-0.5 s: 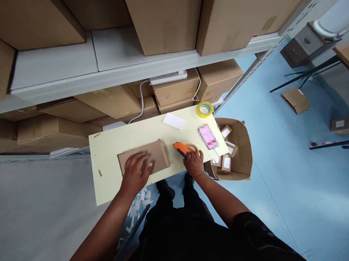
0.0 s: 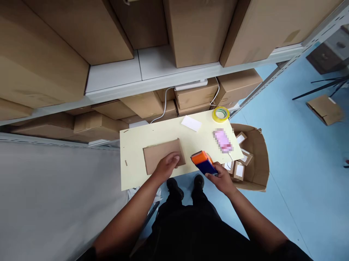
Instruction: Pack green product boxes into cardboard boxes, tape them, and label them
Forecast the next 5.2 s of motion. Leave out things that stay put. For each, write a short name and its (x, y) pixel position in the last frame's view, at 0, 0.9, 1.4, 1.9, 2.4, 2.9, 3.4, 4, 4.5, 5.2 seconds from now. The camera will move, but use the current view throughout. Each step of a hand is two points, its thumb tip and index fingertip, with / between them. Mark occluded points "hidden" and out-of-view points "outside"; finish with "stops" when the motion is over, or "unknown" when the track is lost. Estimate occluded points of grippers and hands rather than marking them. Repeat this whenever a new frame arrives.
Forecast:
orange and blue tape dispenser: (203, 162) (201, 192) (200, 190) (213, 184) (214, 184) (214, 182) (210, 184) (196, 188) (191, 188) (190, 190)
left hand: (178, 156)/(181, 155) (198, 165)/(198, 169) (193, 162)/(188, 165) (185, 159)/(183, 158) (186, 151)/(184, 154) (188, 150)/(186, 153) (188, 146)/(189, 149) (183, 154)/(185, 150) (180, 151)/(182, 149) (146, 168)/(163, 155)
right hand: (206, 172)/(208, 170) (208, 202)/(207, 194) (208, 203)/(208, 198) (218, 189)/(219, 194) (216, 187)/(221, 194) (217, 185)/(221, 192) (213, 185)/(214, 192) (199, 180)/(196, 188) (195, 179)/(191, 187) (194, 181)/(190, 190)

